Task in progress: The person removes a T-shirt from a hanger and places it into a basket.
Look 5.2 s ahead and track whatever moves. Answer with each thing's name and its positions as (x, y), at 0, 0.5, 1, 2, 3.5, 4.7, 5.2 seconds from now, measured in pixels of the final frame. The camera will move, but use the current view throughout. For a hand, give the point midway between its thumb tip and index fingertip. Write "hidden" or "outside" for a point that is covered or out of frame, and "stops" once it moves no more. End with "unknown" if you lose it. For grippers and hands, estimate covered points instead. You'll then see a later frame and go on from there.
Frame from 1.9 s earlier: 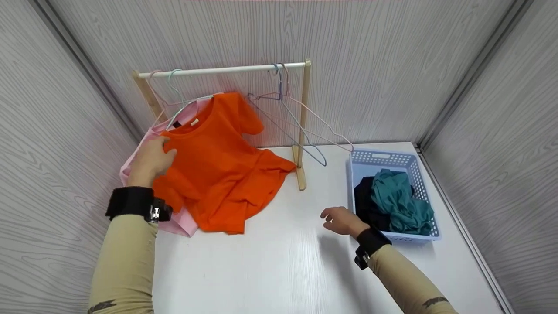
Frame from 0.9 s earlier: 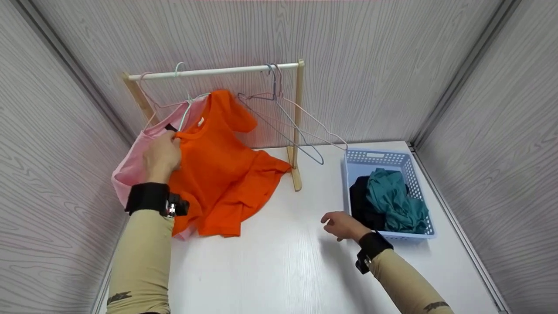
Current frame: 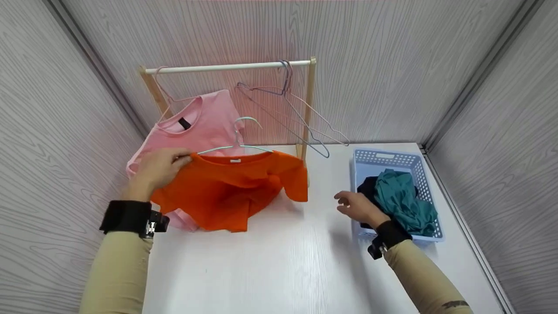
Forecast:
orange T-shirt: (231, 186) (278, 196) (295, 204) (296, 214) (282, 224) (278, 233) (279, 230)
mint green hanger: (238, 147) (282, 160) (305, 165) (294, 179) (305, 173) (283, 184) (251, 181)
left hand: (191, 154) (237, 161) (259, 165) (283, 177) (293, 169) (274, 175) (246, 173)
right hand: (332, 199) (353, 186) (343, 183) (351, 185) (303, 206) (290, 236) (313, 227)

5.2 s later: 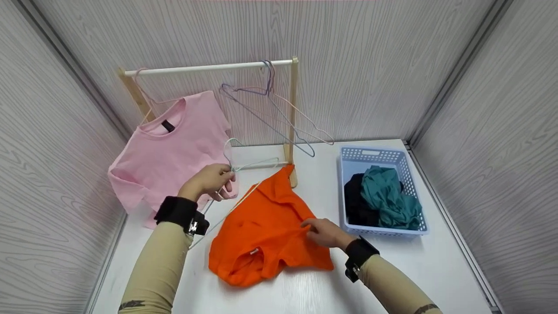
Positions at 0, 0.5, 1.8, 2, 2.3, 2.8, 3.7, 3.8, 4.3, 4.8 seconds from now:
orange T-shirt: (266, 231) (266, 231) (266, 231) (266, 231) (266, 231) (264, 227) (298, 234) (298, 234) (296, 239) (314, 212)
mint green hanger: (237, 181) (231, 153) (254, 111) (256, 110) (258, 115) (254, 109) stops
left hand: (232, 174) (228, 133) (245, 89) (248, 92) (248, 99) (237, 159) (234, 204) (234, 205) (231, 211) (230, 211)
right hand: (300, 226) (302, 226) (308, 227) (309, 229) (310, 230) (290, 220) (308, 219) (300, 224) (299, 237) (316, 190)

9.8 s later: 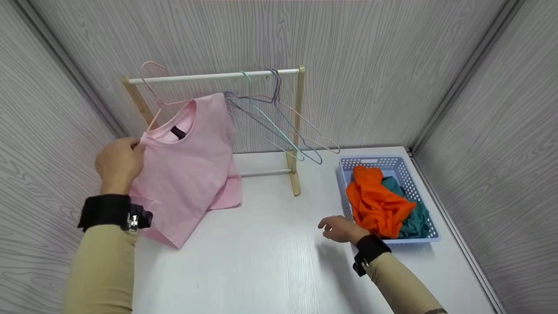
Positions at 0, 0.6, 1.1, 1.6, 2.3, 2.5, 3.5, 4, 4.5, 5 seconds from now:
pink T-shirt: (187, 167) (195, 198) (246, 210) (277, 214) (276, 229) (275, 229) (281, 225) (280, 225) (267, 237) (262, 241)
pink hanger: (163, 106) (198, 151) (261, 168) (296, 171) (278, 186) (277, 191) (270, 194) (273, 181) (291, 182) (293, 182)
left hand: (140, 139) (158, 168) (217, 171) (254, 173) (270, 183) (268, 186) (251, 192) (259, 184) (280, 180) (288, 178)
right hand: (318, 227) (320, 223) (315, 204) (332, 194) (320, 202) (318, 202) (340, 197) (321, 197) (291, 209) (262, 225)

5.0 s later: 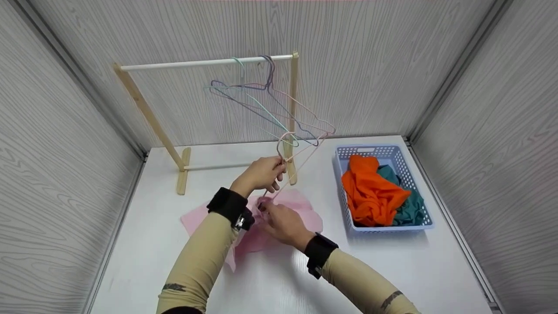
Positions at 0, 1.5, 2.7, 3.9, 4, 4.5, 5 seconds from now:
pink T-shirt: (257, 229) (257, 232) (257, 232) (257, 232) (256, 231) (288, 237) (284, 238)
pink hanger: (288, 170) (264, 190) (226, 108) (229, 104) stops
left hand: (282, 166) (258, 184) (221, 86) (219, 165) (221, 176) (229, 203) (236, 213)
right hand: (257, 212) (303, 221) (311, 214) (273, 220) (264, 231) (310, 229) (289, 239)

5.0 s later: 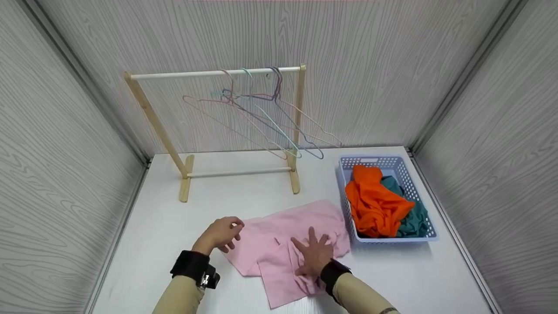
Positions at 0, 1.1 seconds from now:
pink T-shirt: (288, 249) (342, 197)
right hand: (292, 250) (352, 175)

